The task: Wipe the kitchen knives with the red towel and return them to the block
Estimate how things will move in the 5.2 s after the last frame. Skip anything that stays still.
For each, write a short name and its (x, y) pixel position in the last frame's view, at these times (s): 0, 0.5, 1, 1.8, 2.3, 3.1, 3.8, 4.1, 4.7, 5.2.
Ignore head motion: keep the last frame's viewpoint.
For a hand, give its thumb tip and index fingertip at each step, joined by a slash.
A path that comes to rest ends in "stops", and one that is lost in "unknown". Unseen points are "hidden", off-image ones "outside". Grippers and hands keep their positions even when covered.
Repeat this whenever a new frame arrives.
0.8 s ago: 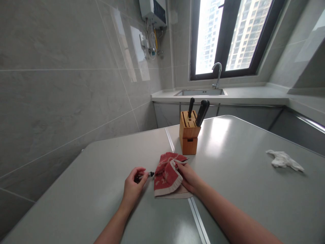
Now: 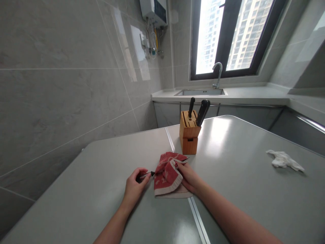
kitchen knife with black and steel handle: (160, 171) (161, 171) (161, 170) (161, 169) (161, 170) (162, 169) (162, 169) (163, 169) (162, 164) (158, 164)
left hand: (150, 174)/(148, 172) (150, 173)/(148, 173) (150, 173)/(147, 173) (149, 172)/(148, 175) (149, 173)/(148, 177) (153, 178)/(149, 178) (154, 178)/(150, 178) (155, 181)/(152, 177) (146, 175)/(144, 168) (139, 169)/(142, 165)

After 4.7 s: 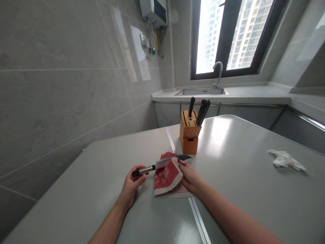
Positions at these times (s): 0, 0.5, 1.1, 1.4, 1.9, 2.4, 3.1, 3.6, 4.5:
kitchen knife with black and steel handle: (162, 164) (158, 164) (152, 164) (151, 164) (149, 164) (148, 164) (148, 164) (151, 164) (146, 164)
left hand: (146, 175)/(144, 168) (139, 169)/(142, 165) (132, 166)/(138, 166) (129, 165)/(135, 165) (127, 166)/(133, 165) (126, 166)/(132, 166) (130, 165)/(134, 166) (135, 166)/(138, 166) (129, 166)/(131, 169)

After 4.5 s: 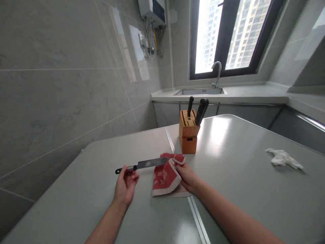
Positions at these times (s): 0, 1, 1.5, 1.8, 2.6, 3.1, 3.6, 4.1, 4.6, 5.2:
kitchen knife with black and steel handle: (145, 164) (141, 163) (150, 164) (150, 165) (143, 167) (141, 168) (138, 164) (144, 166) (145, 169) (146, 169)
left hand: (128, 166)/(130, 169) (127, 167)/(127, 172) (134, 167)/(136, 168) (134, 166)/(135, 168) (129, 167)/(131, 167) (128, 167)/(130, 170) (127, 167)/(129, 170) (131, 167)/(132, 171) (132, 167)/(133, 173) (130, 166)/(133, 175)

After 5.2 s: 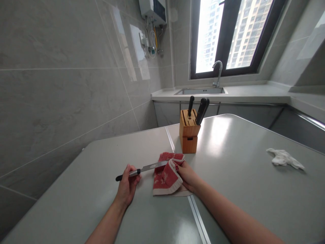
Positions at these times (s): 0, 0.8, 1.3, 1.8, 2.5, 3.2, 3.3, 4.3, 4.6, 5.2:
kitchen knife with black and steel handle: (146, 168) (149, 168) (148, 167) (144, 168) (141, 164) (159, 167) (160, 166) (168, 167) (169, 167) (166, 165)
left hand: (131, 165)/(134, 174) (136, 167)/(136, 169) (132, 166)/(135, 168) (128, 166)/(131, 169) (126, 166)/(129, 167) (148, 173)/(150, 171) (150, 174)/(151, 172) (161, 188)/(161, 190) (159, 184)/(158, 190) (155, 178)/(158, 180)
right hand: (172, 162)/(169, 159) (174, 159)/(171, 158) (174, 159)/(171, 158) (174, 159)/(172, 158) (174, 159)/(173, 158) (174, 158)/(171, 158) (174, 159)/(171, 158) (166, 175)/(166, 168) (167, 172)/(166, 167) (173, 161)/(170, 159)

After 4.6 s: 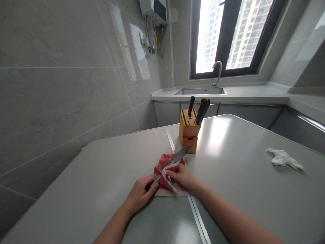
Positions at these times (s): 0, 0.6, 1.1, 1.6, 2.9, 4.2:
kitchen knife with black and steel handle: (169, 167) (166, 164) (158, 158) (164, 159) (170, 165) (171, 165)
left hand: (159, 183)/(158, 189) (155, 178)/(158, 179) (148, 172)/(147, 182) (153, 178)/(156, 181) (157, 181)/(158, 183) (160, 184)/(162, 181)
right hand: (167, 172)/(166, 166) (173, 160)/(170, 159) (176, 158)/(174, 157) (167, 170)/(164, 162) (166, 171)/(165, 167) (166, 174)/(165, 169)

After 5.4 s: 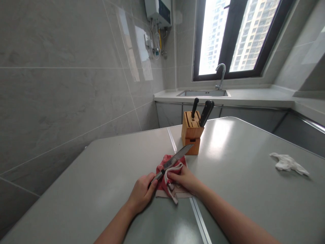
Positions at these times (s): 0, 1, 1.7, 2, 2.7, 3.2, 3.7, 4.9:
kitchen knife with black and steel handle: (171, 163) (173, 164) (173, 163) (170, 160) (172, 162) (173, 163) (175, 161) (176, 159)
left hand: (157, 180)/(157, 186) (162, 185)/(159, 189) (158, 180)/(157, 187) (156, 178)/(155, 183) (158, 181)/(157, 187) (164, 189)/(163, 185) (158, 180)/(157, 187) (159, 182)/(159, 185)
right hand: (168, 174)/(167, 166) (171, 169)/(170, 167) (171, 168)/(169, 167) (170, 169)/(168, 169) (168, 175)/(167, 172) (166, 179)/(166, 177) (169, 172)/(168, 172) (172, 166)/(168, 169)

